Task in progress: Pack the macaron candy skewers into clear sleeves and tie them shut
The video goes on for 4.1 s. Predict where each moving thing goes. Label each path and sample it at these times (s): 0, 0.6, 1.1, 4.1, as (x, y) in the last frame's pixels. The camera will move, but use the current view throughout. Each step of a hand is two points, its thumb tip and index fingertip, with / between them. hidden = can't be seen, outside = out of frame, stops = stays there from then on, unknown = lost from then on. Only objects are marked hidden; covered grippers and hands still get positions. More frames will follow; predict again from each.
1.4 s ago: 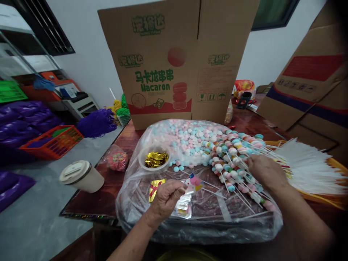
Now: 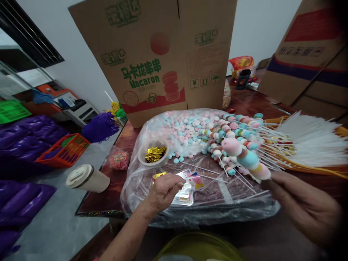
pastel macaron candy skewer: (246, 158) (202, 169) (212, 161) (210, 202)
clear sleeve with colorful print: (194, 182) (196, 185) (191, 181) (207, 206)
left hand: (181, 186)/(185, 187) (189, 191)/(186, 195) (179, 183)/(183, 189) (220, 240)/(221, 214)
right hand: (265, 189)/(257, 180) (202, 188)/(198, 189) (219, 182)/(218, 193) (229, 194)/(224, 192)

